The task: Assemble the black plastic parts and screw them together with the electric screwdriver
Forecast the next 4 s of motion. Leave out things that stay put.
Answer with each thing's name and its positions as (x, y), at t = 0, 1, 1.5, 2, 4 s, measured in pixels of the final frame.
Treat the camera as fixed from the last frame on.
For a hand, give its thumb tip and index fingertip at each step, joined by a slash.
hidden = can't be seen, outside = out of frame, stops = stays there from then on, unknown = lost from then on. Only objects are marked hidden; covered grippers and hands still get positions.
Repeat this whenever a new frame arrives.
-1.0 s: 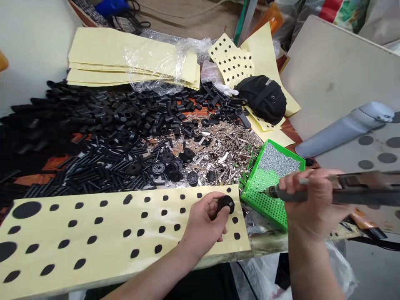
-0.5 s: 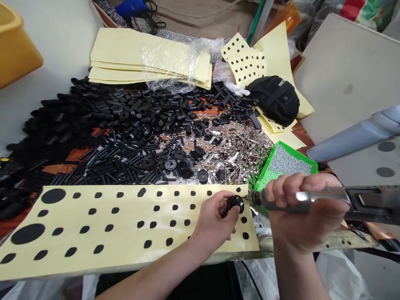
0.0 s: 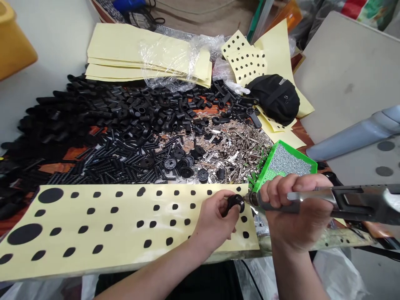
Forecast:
electric screwdriver: (328, 202) (323, 187) (300, 184) (270, 181) hidden
round black plastic assembly: (235, 203) (237, 204) (216, 218) (170, 240) hidden
round black adhesive pad: (25, 234) (25, 234) (25, 234) (25, 234) (6, 245)
left hand: (240, 207)/(238, 200) (243, 209)/(242, 197) (221, 238)/(221, 207) (175, 258)/(188, 230) unknown
right hand: (316, 200)/(302, 196) (358, 189)/(308, 181) unknown

